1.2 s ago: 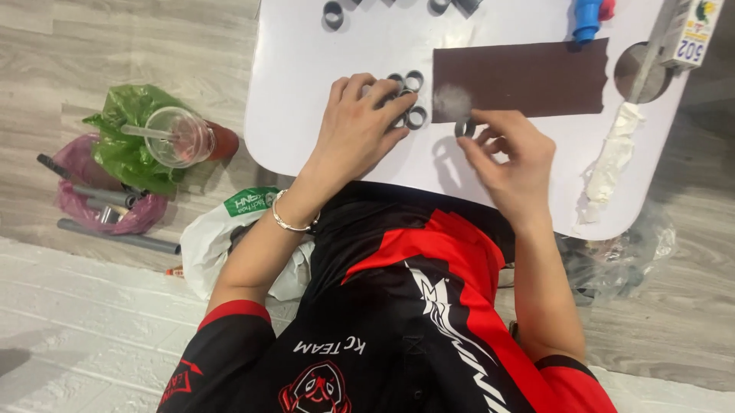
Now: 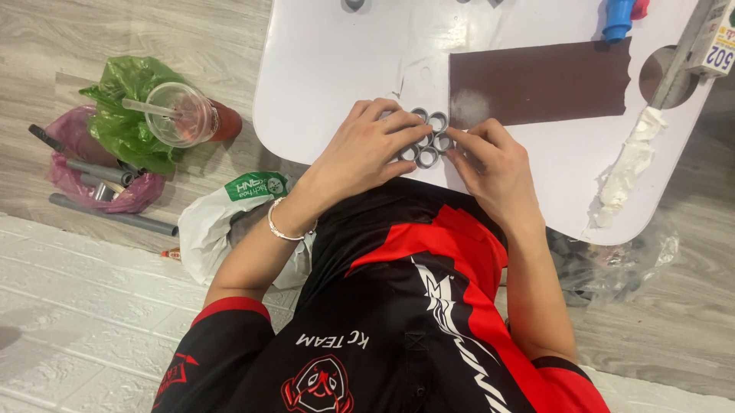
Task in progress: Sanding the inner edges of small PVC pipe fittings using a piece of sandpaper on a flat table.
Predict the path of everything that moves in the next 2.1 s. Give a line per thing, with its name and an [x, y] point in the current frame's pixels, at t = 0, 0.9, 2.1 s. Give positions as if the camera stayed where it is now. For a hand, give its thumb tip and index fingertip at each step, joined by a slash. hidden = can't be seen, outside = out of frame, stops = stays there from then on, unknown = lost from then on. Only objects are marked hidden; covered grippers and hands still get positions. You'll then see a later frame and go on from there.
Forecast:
small gray PVC ring: [443, 141] [440, 144] [425, 104]
cluster of gray PVC rings: [421, 137] [419, 137] [400, 92]
left hand: [412, 165]/[426, 133] [409, 169]/[423, 131] [400, 120]/[403, 67]
right hand: [450, 150]/[447, 134] [449, 146]/[450, 138] [439, 139]/[440, 130]

